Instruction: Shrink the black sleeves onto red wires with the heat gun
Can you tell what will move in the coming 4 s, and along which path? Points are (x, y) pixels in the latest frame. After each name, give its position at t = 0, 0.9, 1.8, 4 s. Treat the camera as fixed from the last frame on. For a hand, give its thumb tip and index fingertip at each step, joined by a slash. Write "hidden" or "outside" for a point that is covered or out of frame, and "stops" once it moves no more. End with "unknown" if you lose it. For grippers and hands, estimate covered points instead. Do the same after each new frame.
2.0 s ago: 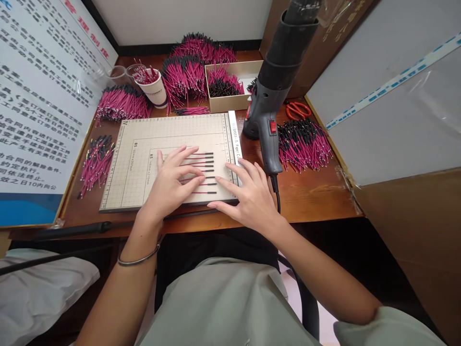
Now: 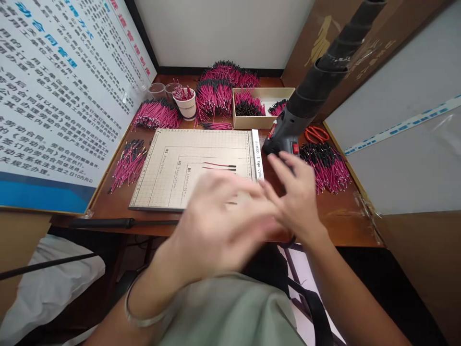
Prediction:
black heat gun: (301, 109) (301, 109) (306, 107) outside
bunch of red wires with black sleeves: (220, 169) (225, 183) (220, 181) (220, 181)
left hand: (257, 218)/(265, 222) (223, 180)/(226, 183) (204, 161)/(204, 169) (191, 159)/(176, 188)
right hand: (260, 179)/(266, 155) (229, 205)/(234, 184) (342, 96)/(302, 101) (376, 52)/(358, 54)

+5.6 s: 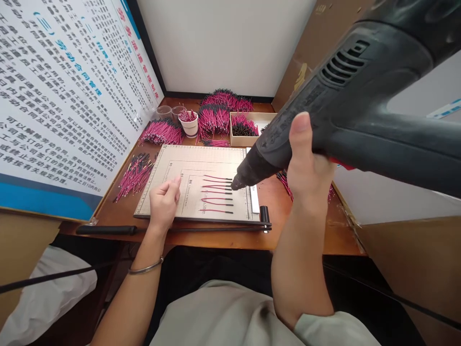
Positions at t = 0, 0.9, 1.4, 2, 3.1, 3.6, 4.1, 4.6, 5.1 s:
black heat gun: (344, 98) (372, 137) (378, 139) (375, 143) (352, 118) (367, 126) (360, 133) (377, 137) (367, 119)
left hand: (182, 176)/(173, 200) (185, 178)/(176, 201) (184, 177)/(176, 201) (195, 193)/(191, 186) (183, 197)/(186, 189) (184, 197)/(185, 189) (185, 195)/(185, 187) (198, 208)/(196, 188) (218, 201)/(212, 179)
right hand: (296, 117)/(294, 103) (330, 146)/(320, 118) (352, 152)/(349, 100) (344, 152)/(354, 107) (326, 125)/(314, 102) (343, 140)/(339, 100) (336, 158)/(315, 115) (355, 152)/(335, 113) (337, 133)/(342, 91)

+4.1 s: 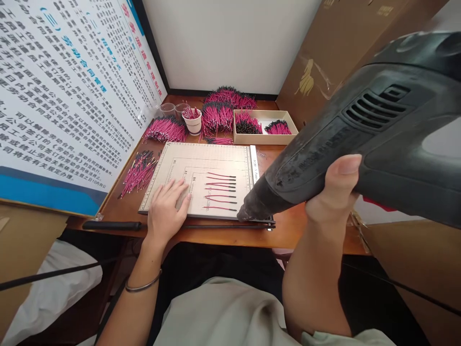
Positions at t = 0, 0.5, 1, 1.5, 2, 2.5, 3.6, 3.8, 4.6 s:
black heat gun: (367, 139) (384, 144) (375, 125) (357, 117) (348, 112) (355, 122) (372, 126) (375, 133) (375, 119)
left hand: (188, 194)/(189, 186) (201, 207)/(200, 187) (221, 200)/(215, 178) (220, 189)/(218, 175) (221, 188)/(216, 172) (221, 191)/(216, 175) (218, 196)/(215, 177) (216, 202)/(211, 181) (213, 180)/(208, 162)
right hand: (342, 164)/(322, 119) (362, 159)/(342, 117) (344, 140)/(351, 94) (331, 123)/(312, 106) (322, 119)/(312, 107) (324, 128)/(313, 115) (336, 135)/(324, 116) (341, 145)/(334, 113) (343, 126)/(342, 112)

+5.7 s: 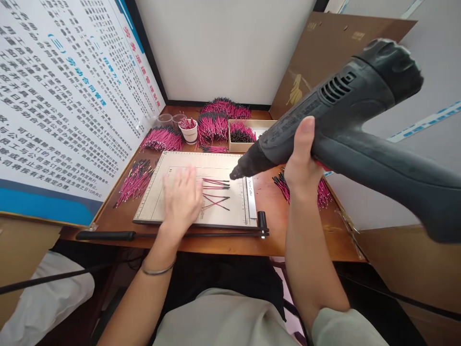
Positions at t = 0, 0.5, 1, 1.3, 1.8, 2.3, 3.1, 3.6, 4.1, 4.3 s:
black heat gun: (331, 115) (350, 123) (291, 131) (284, 136) (280, 138) (278, 142) stops
bunch of red wires with black sleeves: (213, 192) (213, 192) (213, 192) (213, 192) (213, 192) (213, 192) (218, 205) stops
left hand: (203, 183)/(198, 170) (236, 213)/(236, 225) (290, 179)/(287, 185) (272, 178)/(277, 195) (276, 186)/(270, 196) (232, 204)/(234, 209) (216, 207)/(215, 206) (216, 203)/(217, 206) (218, 200)/(220, 203) (217, 198)/(220, 201)
right hand: (309, 121)/(303, 113) (348, 112)/(314, 113) (296, 148)/(288, 132) (282, 139)/(275, 128) (280, 148)/(270, 134) (252, 167)/(242, 188) (231, 213)/(231, 205) (238, 207)/(238, 198) (242, 204)/(239, 202) (231, 207)/(235, 201)

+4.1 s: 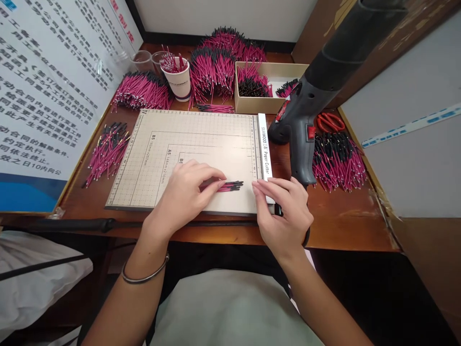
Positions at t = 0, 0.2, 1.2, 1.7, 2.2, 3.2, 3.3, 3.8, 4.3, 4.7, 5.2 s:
bunch of red wires with black sleeves: (224, 186) (225, 186) (218, 179) (217, 177) (209, 154) (141, 81) (141, 80) hidden hidden hidden hidden
left hand: (222, 180)/(225, 184) (221, 178)/(225, 182) (222, 177)/(221, 175) (214, 179)/(213, 179) (201, 159)/(199, 166) (154, 94)/(147, 91) (155, 94)/(149, 91) (156, 86)/(139, 75) (164, 83)/(130, 73) (146, 60)/(113, 52) (99, 134)/(103, 131)
right hand: (258, 187)/(254, 185) (242, 190)/(247, 183) (252, 187)/(252, 180) (252, 188)/(254, 180) (254, 188)/(256, 180) (255, 186)/(257, 179) (255, 186)/(256, 179) (255, 186)/(257, 180) (256, 187)/(257, 179) (251, 188)/(255, 176) (246, 190)/(252, 176)

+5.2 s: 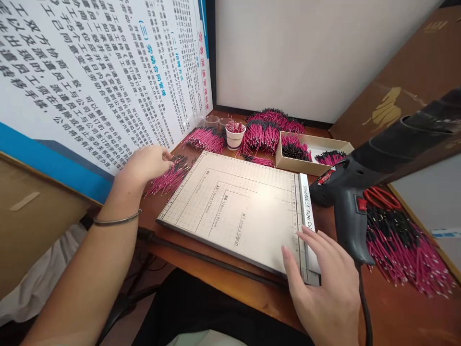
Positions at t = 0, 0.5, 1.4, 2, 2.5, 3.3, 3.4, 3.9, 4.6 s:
bunch of red wires with black sleeves: hidden hidden hidden hidden (169, 171) (169, 169) (169, 166) (244, 190) (257, 227)
left hand: (171, 162)/(171, 160) (173, 176)/(170, 176) (174, 178)/(168, 179) (171, 172)/(168, 177) (177, 172)/(163, 177) (175, 170)/(166, 178) (175, 167)/(169, 174) (233, 190)/(239, 187) (256, 227)/(264, 224)
right hand: (287, 247)/(295, 234) (288, 252)/(296, 238) (287, 252)/(295, 238) (291, 256)/(295, 239) (289, 255)/(294, 240) (287, 254)/(293, 240) (287, 254)/(293, 240) (286, 253)/(294, 238) (278, 249)/(277, 233)

